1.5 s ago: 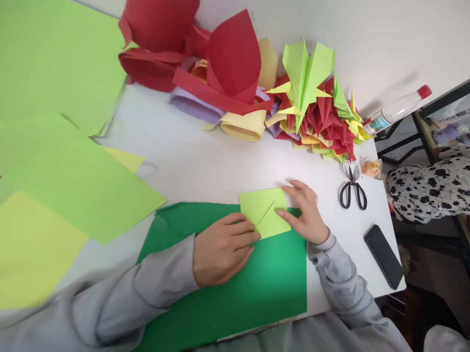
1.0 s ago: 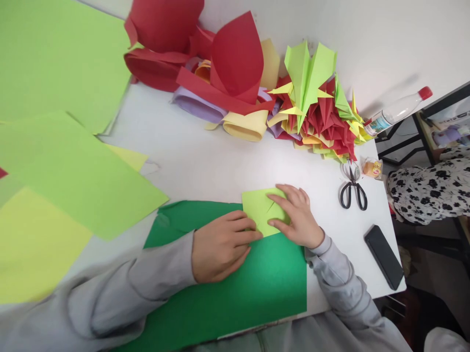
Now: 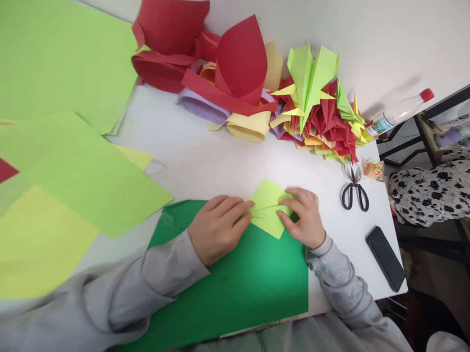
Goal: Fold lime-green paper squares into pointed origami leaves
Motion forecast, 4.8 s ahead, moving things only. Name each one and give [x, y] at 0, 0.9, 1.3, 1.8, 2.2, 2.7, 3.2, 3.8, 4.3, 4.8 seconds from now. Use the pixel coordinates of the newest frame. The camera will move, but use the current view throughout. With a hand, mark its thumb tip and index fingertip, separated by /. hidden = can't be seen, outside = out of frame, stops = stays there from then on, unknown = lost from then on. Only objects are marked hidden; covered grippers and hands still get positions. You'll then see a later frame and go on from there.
small folded lime-green paper: [271, 208] [270, 222] stops
left hand: [248, 215]/[250, 219] [263, 230]/[256, 214] [262, 230]/[257, 215] [262, 230]/[259, 214] [261, 229]/[259, 214] [261, 229]/[267, 210] [260, 229]/[271, 215] stops
right hand: [279, 212]/[280, 205] [290, 208]/[294, 198] [289, 213]/[290, 206] [278, 232]/[272, 237] [275, 235]/[270, 235] [280, 235]/[272, 236] stops

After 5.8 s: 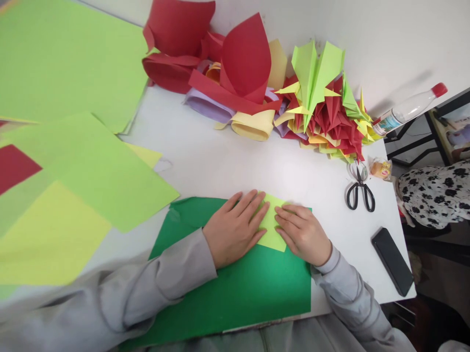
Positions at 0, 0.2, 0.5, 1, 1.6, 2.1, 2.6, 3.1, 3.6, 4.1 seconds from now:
left hand: [265, 227]/[270, 207] [266, 227]/[268, 204] [265, 227]/[274, 207] [265, 226]/[273, 207] [261, 227]/[274, 212] [269, 233]/[272, 211] stops
right hand: [277, 228]/[272, 220] [277, 229]/[271, 220] [277, 228]/[271, 219] [286, 230]/[282, 232] [282, 250]/[284, 251] [283, 231]/[276, 233] [278, 214]/[273, 214] [274, 200]/[270, 201] [273, 192]/[267, 192] [274, 194]/[269, 196]

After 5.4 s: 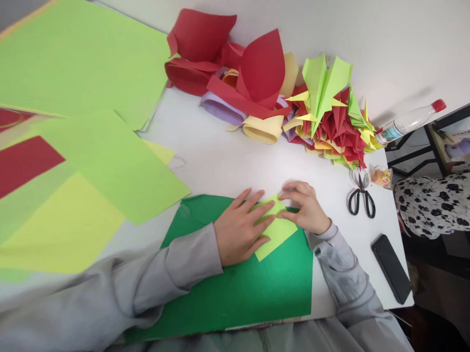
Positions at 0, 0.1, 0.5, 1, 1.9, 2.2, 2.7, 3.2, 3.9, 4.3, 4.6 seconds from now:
small folded lime-green paper: [273, 227] [273, 227] [273, 226] [272, 226] [263, 239] [259, 219] [255, 231] [253, 229] [258, 191] [260, 197] [260, 198]
left hand: [270, 237]/[275, 220] [270, 236]/[276, 219] [270, 237]/[274, 220] [269, 237]/[275, 219] [266, 219]/[269, 191] [266, 220]/[259, 184] [269, 224]/[260, 228] [267, 218]/[262, 216] [263, 212]/[259, 204] [267, 219]/[265, 206] [267, 219]/[265, 210]
right hand: [276, 215]/[278, 200] [276, 215]/[278, 201] [277, 205]/[279, 200] [277, 190]/[277, 193] [278, 220]/[285, 194] [280, 215]/[291, 200] [270, 220]/[281, 196] [279, 212]/[281, 197] [275, 215]/[281, 199] [261, 229]/[271, 209] [262, 229]/[269, 208]

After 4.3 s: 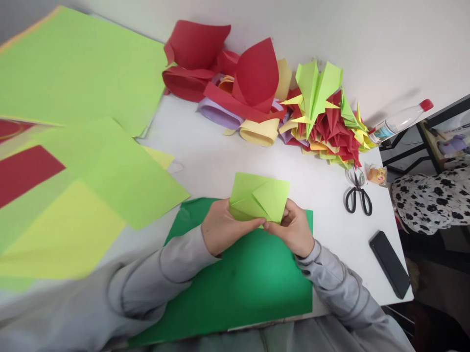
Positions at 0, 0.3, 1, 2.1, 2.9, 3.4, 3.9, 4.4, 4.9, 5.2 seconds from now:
small folded lime-green paper: [258, 198] [258, 200] [254, 196] [268, 205] [269, 204] [263, 211] [260, 213] [261, 220] [263, 229] [262, 231]
left hand: [266, 219]/[263, 207] [266, 220]/[263, 211] [263, 213]/[255, 201] [265, 211]/[262, 197] [261, 208]/[263, 198] [264, 211]/[262, 199] [262, 207]/[258, 201] [263, 211]/[264, 204] [267, 220]/[269, 215] [267, 219]/[268, 219]
right hand: [260, 229]/[269, 210] [261, 229]/[267, 208] [266, 227]/[269, 205] [283, 228]/[276, 206] [284, 211]/[278, 207] [276, 222]/[275, 221] [272, 226]/[273, 231] [272, 221]/[271, 225] [274, 215]/[278, 220] [276, 211]/[277, 221]

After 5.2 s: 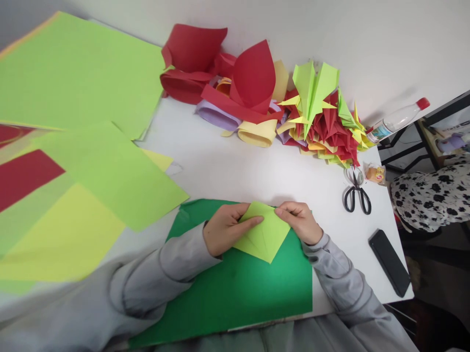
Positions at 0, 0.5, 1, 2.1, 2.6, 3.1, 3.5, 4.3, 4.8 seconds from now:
small folded lime-green paper: [261, 231] [262, 227] [256, 214] [257, 205] [257, 201] [258, 203] [262, 205] [261, 206] [269, 206]
left hand: [265, 219]/[267, 219] [264, 215]/[264, 215] [253, 201]/[252, 201] [264, 220]/[260, 206] [265, 222]/[255, 201] [262, 218]/[252, 196] [261, 217]/[253, 191] [268, 221]/[264, 199] [267, 219]/[261, 199]
right hand: [275, 211]/[276, 221] [268, 218]/[273, 217] [263, 222]/[262, 214] [264, 228]/[266, 226] [262, 227]/[266, 224] [264, 228]/[269, 222] [275, 224]/[276, 215] [266, 223]/[271, 210] [273, 221]/[276, 203]

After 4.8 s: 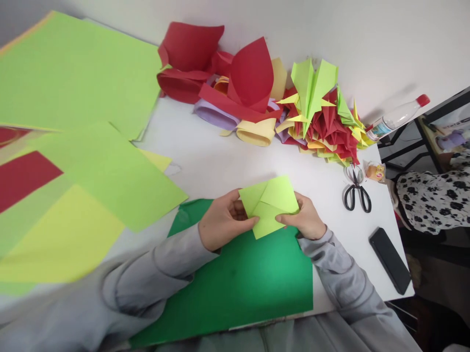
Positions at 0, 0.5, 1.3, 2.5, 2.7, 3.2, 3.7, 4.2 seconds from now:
small folded lime-green paper: [269, 205] [270, 202] [268, 204] [256, 198] [255, 198] [255, 198] [258, 199] [257, 219]
left hand: [266, 218]/[261, 198] [265, 217]/[260, 197] [262, 218]/[262, 196] [258, 209]/[249, 189] [258, 209]/[250, 188] [259, 210]/[252, 192] [261, 211]/[257, 196] [262, 210]/[260, 207]
right hand: [273, 220]/[276, 202] [276, 216]/[278, 200] [272, 217]/[275, 199] [278, 217]/[277, 196] [283, 218]/[276, 195] [283, 210]/[275, 204] [281, 214]/[275, 210] [271, 228]/[270, 229]

